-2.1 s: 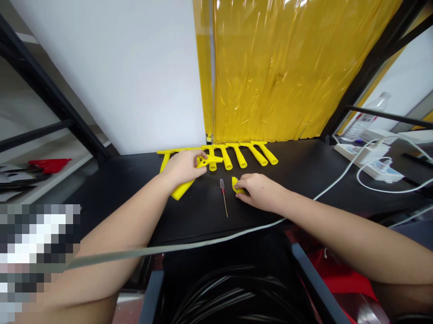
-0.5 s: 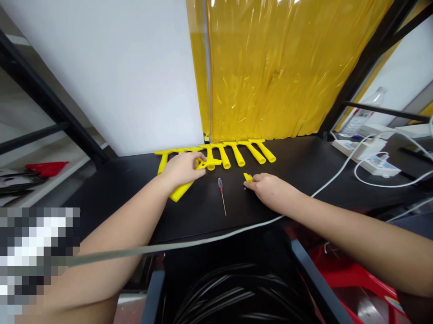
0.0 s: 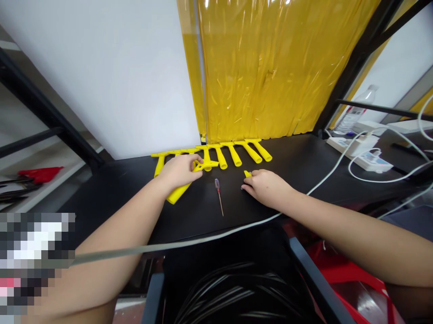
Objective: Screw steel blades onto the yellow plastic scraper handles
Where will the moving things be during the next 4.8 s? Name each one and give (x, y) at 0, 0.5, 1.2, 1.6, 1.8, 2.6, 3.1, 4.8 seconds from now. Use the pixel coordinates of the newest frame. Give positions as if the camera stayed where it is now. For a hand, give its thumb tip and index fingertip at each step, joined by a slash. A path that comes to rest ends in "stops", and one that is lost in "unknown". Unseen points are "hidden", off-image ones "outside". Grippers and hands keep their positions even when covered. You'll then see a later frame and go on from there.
yellow plastic scraper handle: (183, 186) (183, 187) (183, 186) (182, 188) (183, 187) (201, 171) (214, 155) (261, 149)
yellow clamp plate with blade: (248, 175) (252, 174) (283, 156) (283, 150) stops
left hand: (200, 173)/(201, 165) (201, 174)/(201, 166) (201, 173)/(201, 165) (200, 173)/(200, 165) (200, 173)/(201, 165) (208, 161)/(194, 148) (210, 155)/(191, 138) (206, 165)/(206, 163)
right hand: (243, 185)/(248, 187) (250, 184)/(254, 188) (283, 162)/(282, 163) (281, 150)/(278, 151) (282, 148)/(278, 148) (229, 159)/(230, 159) (214, 167)/(218, 155) (257, 159)/(253, 152)

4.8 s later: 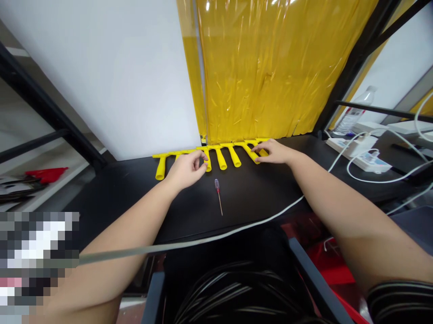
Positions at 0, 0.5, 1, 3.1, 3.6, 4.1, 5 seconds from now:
yellow plastic scraper handle: (260, 150) (264, 149) (270, 150) stops
yellow plastic scraper handle: (252, 154) (252, 154) (252, 154) hidden (255, 149) (251, 144) (196, 163)
left hand: (206, 166)/(206, 163) (206, 166)/(205, 166) (206, 167)/(205, 167) (205, 168)/(205, 167) (205, 168)/(205, 168) (209, 169)/(209, 169) (198, 153)/(203, 151)
right hand: (256, 160)/(252, 153) (250, 163)/(246, 156) (295, 147)/(291, 144) unknown

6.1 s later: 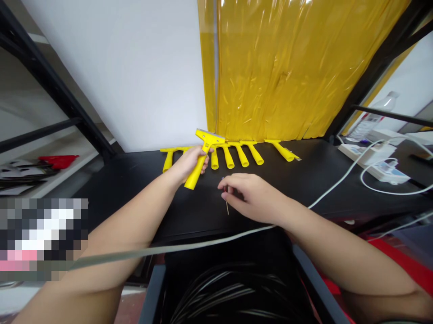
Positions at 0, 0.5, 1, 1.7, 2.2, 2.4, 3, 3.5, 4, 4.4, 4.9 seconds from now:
yellow plastic scraper handle: (200, 160) (200, 168) (218, 183) stops
small red-handled screwdriver: (226, 197) (246, 194) (242, 150) (234, 160) stops
yellow clamp plate with blade: (211, 137) (219, 150) (237, 181) (239, 185) stops
left hand: (207, 156)/(212, 151) (212, 168)/(208, 157) (220, 191)/(223, 184) (223, 192)/(226, 186) (223, 191)/(226, 185) (223, 191)/(226, 185) (221, 192)/(228, 183) stops
right hand: (226, 197)/(219, 193) (236, 186)/(232, 185) (240, 140)/(243, 131) (230, 155)/(231, 146) (228, 155)/(235, 149) (230, 150)/(238, 150) (235, 145)/(234, 146) (235, 141)/(233, 150) (232, 140)/(235, 149) stops

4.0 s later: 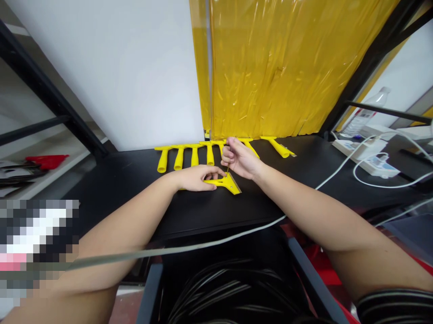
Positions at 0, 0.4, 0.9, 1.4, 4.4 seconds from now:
small red-handled screwdriver: (229, 162) (228, 161) (229, 160) (228, 159) (245, 170)

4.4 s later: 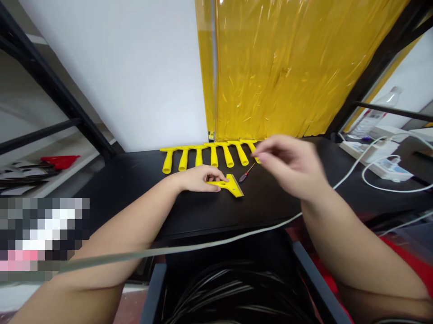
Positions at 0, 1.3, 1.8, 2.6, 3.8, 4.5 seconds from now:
small red-handled screwdriver: (248, 172) (238, 174) (236, 173) (237, 173) (233, 175) (234, 177)

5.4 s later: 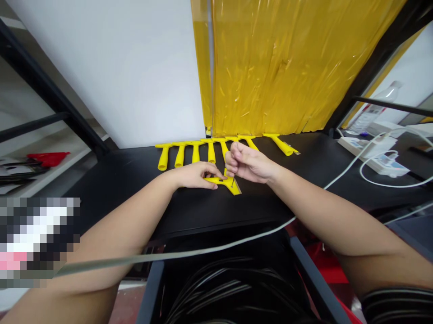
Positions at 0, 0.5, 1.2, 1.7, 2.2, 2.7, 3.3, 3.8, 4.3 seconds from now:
small red-handled screwdriver: (235, 172) (234, 173) (235, 174) (246, 162) (254, 170) (263, 178) (263, 178) hidden hidden
yellow clamp plate with blade: (237, 185) (237, 187) (237, 187) (236, 183) (238, 178) (239, 178) (244, 179) (245, 179) (246, 182)
left hand: (218, 189)/(225, 181) (217, 189)/(226, 181) (218, 189)/(227, 182) (218, 189)/(227, 181) (220, 185)/(228, 177) (221, 185)/(229, 178) (222, 185)/(230, 176) (219, 178)/(226, 172) (220, 175)/(227, 167)
right hand: (235, 153)/(238, 157) (232, 149)/(233, 157) (232, 146)/(230, 158) (243, 134)/(239, 150) (236, 172)/(233, 167) (236, 175)/(233, 167) (239, 175)/(236, 167) (244, 175)/(239, 168) (242, 169)/(239, 164)

